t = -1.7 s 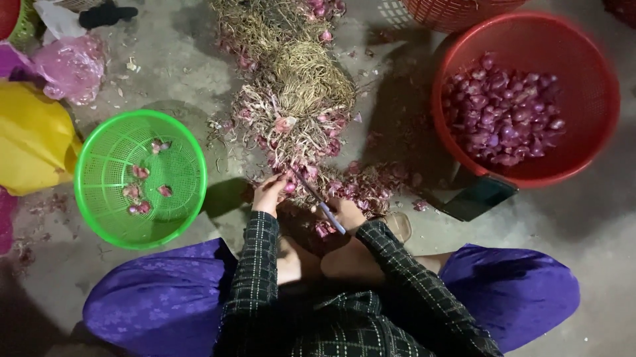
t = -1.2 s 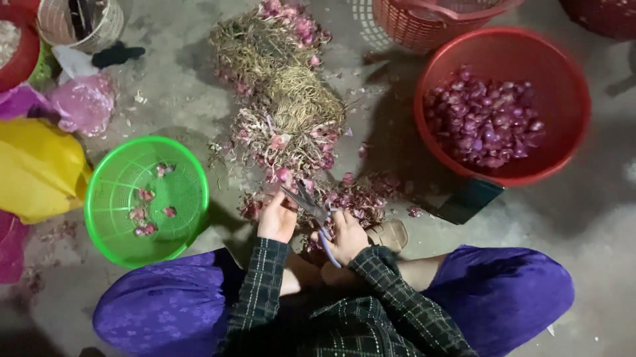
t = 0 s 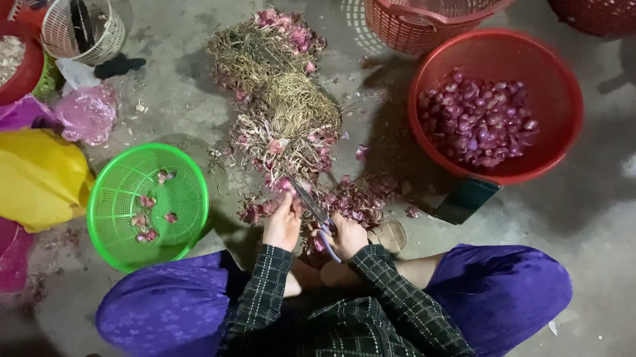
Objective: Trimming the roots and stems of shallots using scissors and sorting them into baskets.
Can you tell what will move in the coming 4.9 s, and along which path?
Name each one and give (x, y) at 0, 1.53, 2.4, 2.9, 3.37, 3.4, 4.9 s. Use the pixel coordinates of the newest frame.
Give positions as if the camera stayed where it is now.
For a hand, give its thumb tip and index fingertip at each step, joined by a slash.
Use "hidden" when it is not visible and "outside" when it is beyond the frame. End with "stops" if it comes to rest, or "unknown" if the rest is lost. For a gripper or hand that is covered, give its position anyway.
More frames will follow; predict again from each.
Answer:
scissors with lavender handles: (319, 217) (430, 184) (314, 217) (301, 215) (304, 220) (303, 220) (374, 189)
small pink shallot: (293, 198) (412, 189) hidden hidden hidden hidden hidden
cluster of pink shallots: hidden hidden (256, 192) (258, 195) (259, 201) (260, 201) (334, 219)
left hand: (291, 190)/(290, 191) (295, 195)/(280, 185) (273, 193)/(260, 191) (271, 195)/(258, 192) (254, 196)/(249, 195) (256, 196)/(250, 196) (330, 229)/(322, 205)
right hand: (320, 235)/(333, 227) (415, 179)/(421, 179) (312, 226)/(312, 227) (299, 229)/(304, 224) (300, 231)/(303, 228) (297, 230)/(301, 228) (339, 222)/(352, 214)

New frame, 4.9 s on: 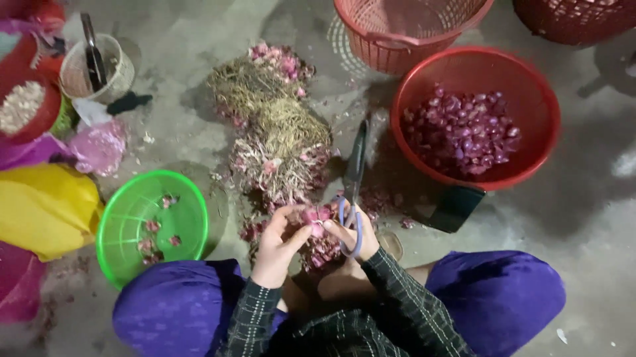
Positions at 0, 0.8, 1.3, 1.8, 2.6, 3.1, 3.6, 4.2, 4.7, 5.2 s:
scissors with lavender handles: (354, 190) (347, 189) (351, 194) (346, 201) (357, 202) (339, 216) (344, 193) (349, 196) (338, 216) (318, 210)
left hand: (311, 227)/(303, 205) (302, 225)/(301, 217) (291, 218)/(297, 207) (303, 216)/(299, 218) (308, 217)/(304, 213) (308, 221)/(304, 224) (302, 216)/(312, 206) (294, 215)/(301, 209) (310, 230)/(308, 205) (318, 233)/(314, 215)
right hand: (322, 223)/(334, 215) (319, 234)/(324, 213) (315, 241)/(320, 211) (315, 234)/(325, 213) (320, 233)/(331, 210) (315, 233)/(324, 211) (326, 229)/(321, 210) (320, 234)/(323, 210) (318, 224)/(331, 208) (324, 228)/(332, 208)

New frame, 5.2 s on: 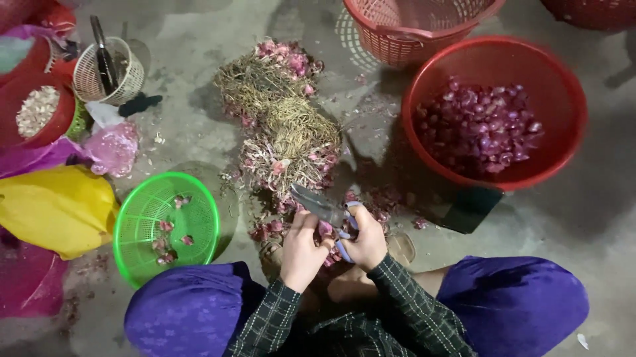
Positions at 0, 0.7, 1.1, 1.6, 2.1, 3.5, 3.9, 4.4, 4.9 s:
scissors with lavender handles: (329, 215) (342, 210) (352, 208) (344, 213) (342, 237) (359, 207) (370, 204) (363, 215) (364, 205)
cluster of pink shallots: (323, 228) (317, 234) (313, 215) (324, 224) (297, 203) (334, 241) (339, 239) (340, 243) (330, 235)
left hand: (330, 239)/(325, 220) (317, 239)/(320, 223) (309, 216)/(308, 205) (339, 240)/(328, 211) (301, 214)/(298, 199) (319, 225)/(330, 226) (335, 244)/(331, 227) (328, 242)/(331, 243) (331, 240)/(325, 230)
right hand: (336, 234)/(344, 214) (341, 231)/(348, 216) (333, 231)/(346, 217) (337, 228)/(347, 220) (337, 260)/(349, 231) (341, 231)/(341, 223) (346, 227)/(348, 227) (340, 226)/(347, 240) (340, 233)/(343, 231)

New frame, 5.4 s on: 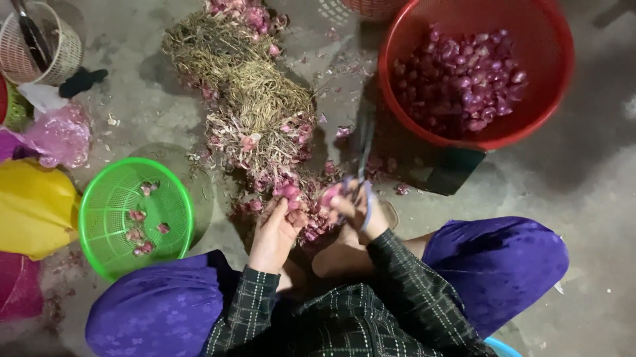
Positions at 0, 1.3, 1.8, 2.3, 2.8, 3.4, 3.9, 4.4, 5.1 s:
scissors with lavender handles: (362, 174) (349, 182) (358, 186) (338, 184) (323, 209) (325, 213) (326, 211) (329, 211) (509, 118)
cluster of pink shallots: (290, 196) (308, 207) (309, 206) (289, 191) (275, 198) (275, 198) (282, 193) (288, 190) (309, 201)
left hand: (285, 199)/(291, 193) (308, 210)/(303, 198) (317, 207)/(306, 197) (281, 196)/(284, 178) (287, 203)/(282, 186) (270, 192)/(272, 188) (281, 194)/(287, 188) (290, 196)/(290, 182) (306, 205)/(317, 182)
right hand: (341, 194)/(338, 187) (315, 216)/(323, 198) (322, 205)/(329, 197) (324, 209)/(334, 196) (327, 236)/(342, 213) (331, 237)/(343, 216) (330, 236)/(341, 217) (332, 235)/(344, 218) (474, 123)/(485, 129)

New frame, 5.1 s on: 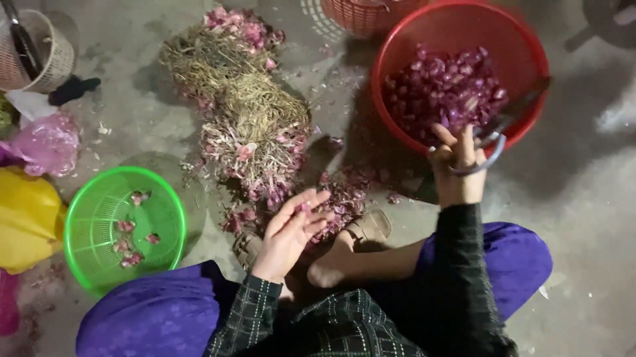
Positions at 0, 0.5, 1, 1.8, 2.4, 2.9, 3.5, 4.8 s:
scissors with lavender handles: (494, 129) (377, 165) (319, 213) (300, 209) (299, 215) (299, 213) (306, 189) (313, 217)
round purple shallot: hidden hidden (268, 194) (252, 196) (257, 206) (262, 210) (285, 206) (282, 199)
left hand: (301, 211)/(311, 189) (211, 194)/(213, 192) (279, 195)/(271, 199) (254, 198)/(249, 199) (250, 204)/(256, 204) (266, 209)/(265, 205) (285, 217)/(274, 202) (274, 206)/(271, 192)
right hand: (462, 133)/(471, 139) (354, 190)/(367, 183) (328, 224)/(335, 215) (302, 220)/(306, 218) (307, 231)/(304, 226) (308, 223)/(313, 221) (294, 220)/(298, 203) (306, 233)/(314, 227)

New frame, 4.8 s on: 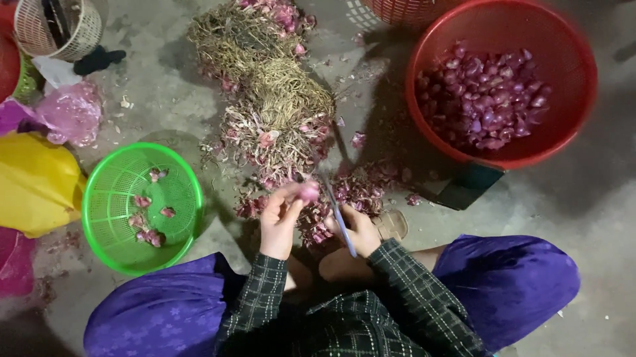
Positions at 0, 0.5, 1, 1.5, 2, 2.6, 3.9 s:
scissors with lavender handles: (336, 211) (328, 201) (344, 219) (334, 218) (482, 154) (365, 183) (314, 212)
round purple shallot: (308, 191) (319, 211) (294, 194) (300, 201) (450, 151) hidden hidden
left hand: (300, 198)/(297, 183) (312, 205)/(317, 194) (292, 193)/(290, 179) (296, 195)/(294, 185) (333, 164)/(342, 156) (321, 156)/(313, 152) (279, 186)/(280, 190)
right hand: (328, 226)/(336, 221) (317, 225)/(327, 217) (345, 237)/(357, 217) (339, 240)/(346, 220) (447, 155)/(435, 162) (359, 207)/(370, 198) (313, 225)/(322, 217)

